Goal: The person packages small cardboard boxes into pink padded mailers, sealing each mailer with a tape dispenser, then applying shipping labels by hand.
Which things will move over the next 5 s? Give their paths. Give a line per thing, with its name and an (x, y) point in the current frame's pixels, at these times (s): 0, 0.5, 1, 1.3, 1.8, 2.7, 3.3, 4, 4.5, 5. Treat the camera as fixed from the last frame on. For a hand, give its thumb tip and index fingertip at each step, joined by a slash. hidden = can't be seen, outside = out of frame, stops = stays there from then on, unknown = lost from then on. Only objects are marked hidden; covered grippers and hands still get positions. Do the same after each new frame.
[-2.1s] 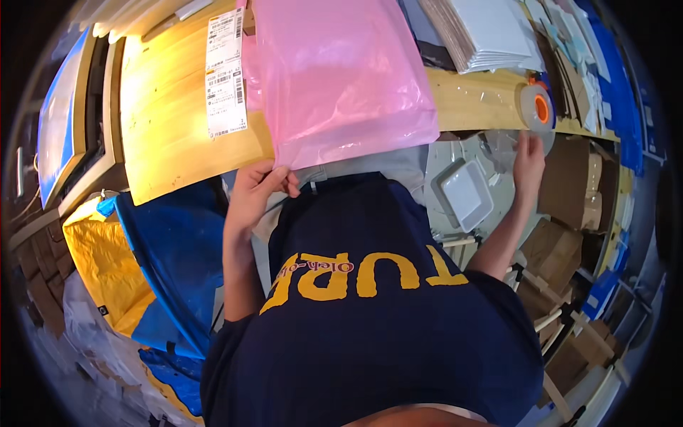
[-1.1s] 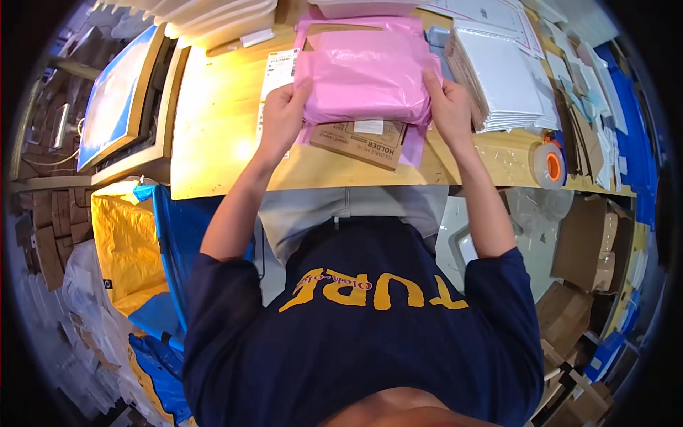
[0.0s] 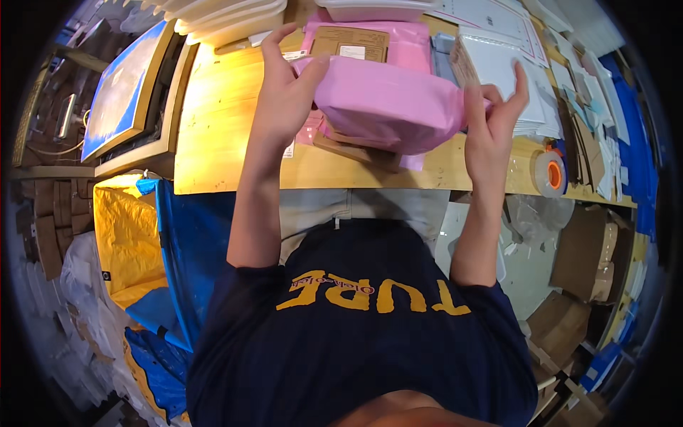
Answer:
pink plastic mailer: (386, 104) (389, 105) (376, 103) (380, 101) (380, 101) (397, 89) (329, 90) (357, 80) (361, 95) (351, 108)
blue and orange tape dispenser: (552, 173) (552, 173) (552, 173) (548, 178) (516, 219) (475, 122) (435, 127) (475, 123) (482, 133) (442, 126)
left hand: (330, 62)/(293, 37) (325, 61)/(326, 35) (304, 78)/(306, 51) (405, 197)/(427, 184) (468, 171)/(473, 181) (410, 116)/(408, 45) (347, 126)/(359, 66) (353, 118)/(361, 42) (337, 122)/(352, 52) (316, 119)/(360, 67)
right hand: (456, 97)/(490, 68) (451, 106)/(476, 71) (518, 127)/(527, 106) (555, 186)/(565, 187) (519, 226)/(529, 216) (504, 143)/(471, 112) (461, 147)/(427, 115) (480, 146)/(457, 104) (480, 153)/(459, 114) (458, 151)/(431, 114)

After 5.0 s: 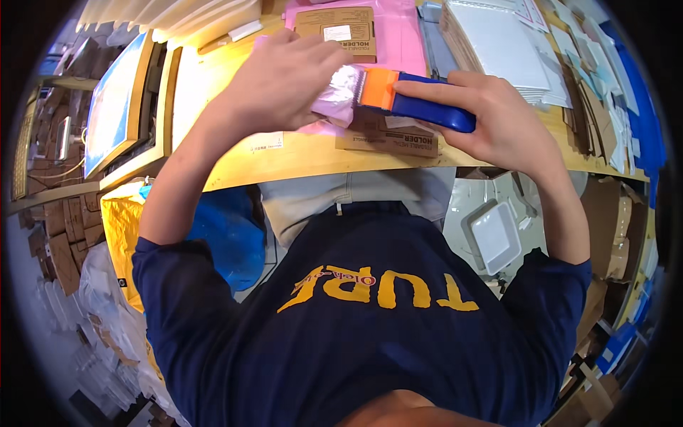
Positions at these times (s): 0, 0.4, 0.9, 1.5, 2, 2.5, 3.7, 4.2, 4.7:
pink plastic mailer: (333, 91) (346, 72) (346, 79) (412, 100) (390, 85) (350, 79) (350, 79) (350, 79) (348, 86)
blue and orange tape dispenser: (416, 100) (461, 106) (470, 135) (557, 159) (540, 144) stops
printed white shipping label: (267, 140) (267, 140) (267, 140) (267, 140) (267, 140) (252, 93) (310, 125) (499, 10) (340, 85)
white label backing paper: hidden hidden hidden hidden hidden hidden hidden (286, 126) (236, 103)
left hand: (297, 107)/(334, 47) (329, 98)/(327, 18) (317, 114)/(311, 32) (376, 80)/(359, 69) (325, 102)/(306, 80) (267, 93)/(260, 82) (346, 150)/(343, 133) (271, 133)/(269, 133) (332, 96)/(318, 70)
right hand: (450, 126)/(414, 88) (480, 140)/(447, 92) (486, 161)/(460, 122) (572, 164)/(570, 155) (427, 130)/(445, 98) (401, 135)/(414, 93) (393, 90)/(387, 84) (548, 9)/outside (354, 51)/(363, 23)

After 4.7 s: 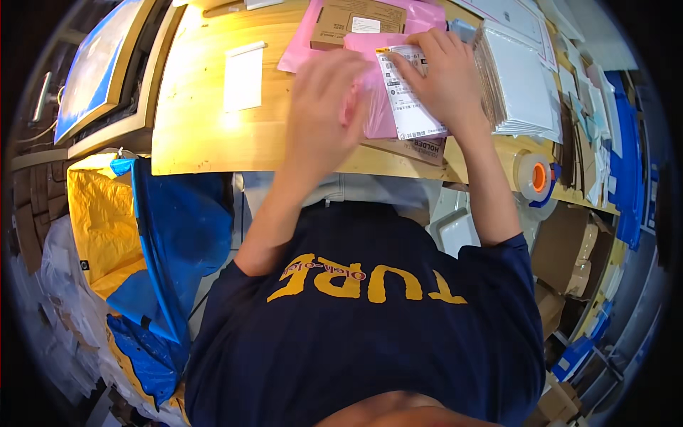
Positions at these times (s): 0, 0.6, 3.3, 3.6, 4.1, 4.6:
pink plastic mailer: (390, 88) (416, 86) hidden hidden hidden hidden
printed white shipping label: (411, 93) (425, 116) hidden hidden hidden hidden
small brown cardboard box: (418, 149) (418, 149) (418, 149) (408, 118) (405, 131) (404, 134)
left hand: (367, 93)/(362, 64) (404, 152)/(357, 72) (243, 136)/(218, 107) (398, 120)/(387, 81) (363, 151)/(371, 127) (362, 143)/(374, 117)
right hand: (395, 52)/(410, 27) (431, 128)/(464, 83) (547, 196)/(592, 141) (418, 149)/(450, 125) (417, 160)/(438, 124) (421, 155)/(429, 137)

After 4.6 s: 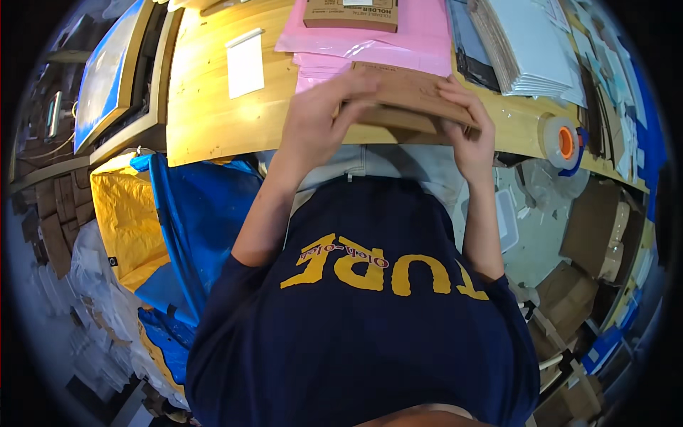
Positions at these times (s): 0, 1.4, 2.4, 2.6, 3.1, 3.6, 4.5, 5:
small brown cardboard box: (411, 98) (415, 65) (404, 115) outside outside (382, 45) (408, 75) (456, 93)
small brown cardboard box: (352, 11) (352, 11) (352, 11) (352, 11) (352, 11) (369, 4) (407, 105) (398, 70)
pink plastic mailer: (365, 38) (365, 38) (365, 38) (365, 38) (365, 38) (365, 38) (365, 38) (373, 15)
left hand: (365, 110)/(373, 82) (351, 24)/(365, 13) (323, 115)/(349, 140) outside outside (362, 68)/(332, 21) (368, 115)/(364, 47) (328, 27)/(334, 12)
right hand: (432, 120)/(438, 99) (488, 59)/(471, 39) (484, 163)/(463, 101) (459, 20)/outside outside (414, 68)/(440, 27) (422, 127)/(453, 78) (493, 117)/(478, 99)

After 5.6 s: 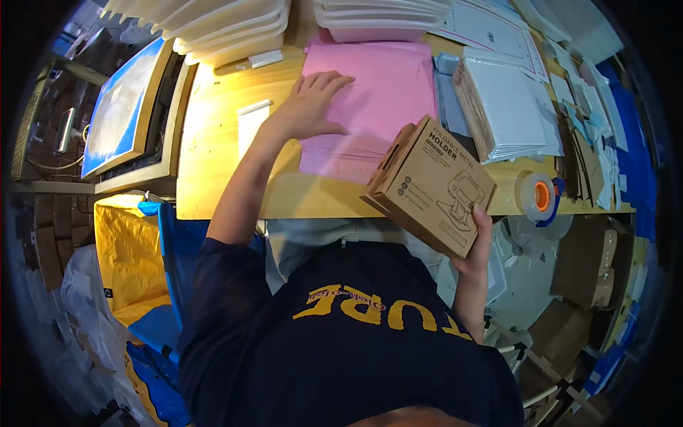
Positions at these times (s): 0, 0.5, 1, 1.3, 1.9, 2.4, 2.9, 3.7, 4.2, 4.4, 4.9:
small brown cardboard box: (438, 187) (441, 193) (449, 216) (456, 232) (438, 229) (485, 205) (426, 203) (411, 207) (402, 210) (428, 201) (434, 201)
small brown cardboard box: (387, 169) (393, 176) (393, 205) (401, 227) (386, 234) (447, 207) (374, 205) (357, 226) (346, 240) (387, 219) (397, 233)
pink plastic mailer: (374, 94) (374, 88) (385, 100) (379, 110) (387, 114) (385, 130) (379, 109) (368, 105) (367, 109) (373, 108) (360, 122)
left hand: (339, 96)/(348, 81) (328, 88)/(333, 77) (366, 158)/(367, 152) (370, 154)/(379, 142) (381, 146)/(391, 132) (372, 164)/(375, 152) (362, 159)/(364, 154) (338, 138)/(336, 131) (353, 144)/(359, 125) (363, 169)/(376, 149) (371, 192)/(383, 179)
right hand: (477, 207)/(456, 189) (480, 214)/(459, 193) (487, 234)/(468, 208) (494, 248)/(476, 221) (484, 244)/(464, 219) (516, 227)/(498, 204) (463, 214)/(446, 200) unknown

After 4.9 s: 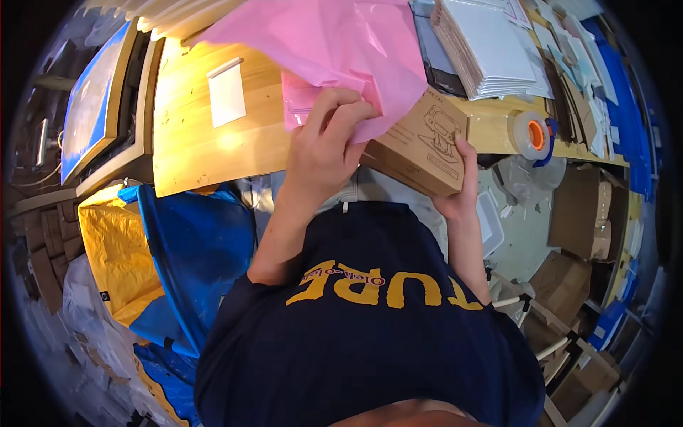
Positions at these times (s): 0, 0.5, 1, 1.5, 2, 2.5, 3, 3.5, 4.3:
small brown cardboard box: (425, 139) (438, 125) (458, 140) hidden hidden hidden hidden hidden hidden
small brown cardboard box: (390, 171) (392, 148) hidden hidden hidden hidden hidden hidden hidden
pink plastic mailer: (336, 51) (376, 51) (422, 43) (448, 46) (382, 64) (371, 76) (384, 96) (386, 102) (377, 95)
left hand: (356, 127)/(367, 108) (373, 128)/(382, 102) (442, 115)/(450, 95) (478, 163)/(487, 154) (349, 150)/(343, 132) (335, 154)/(332, 166) (351, 168)/(355, 174) (352, 171)/(358, 173) (327, 124)/(348, 105)
right hand: (459, 141)/(437, 130) (443, 139)/(438, 118) (409, 126)/(444, 101) (448, 98)/(436, 75) (396, 66)/(388, 54) (397, 73)/(394, 66) (360, 162)/(359, 157) (381, 151)/(376, 149) (437, 108)/(425, 97)

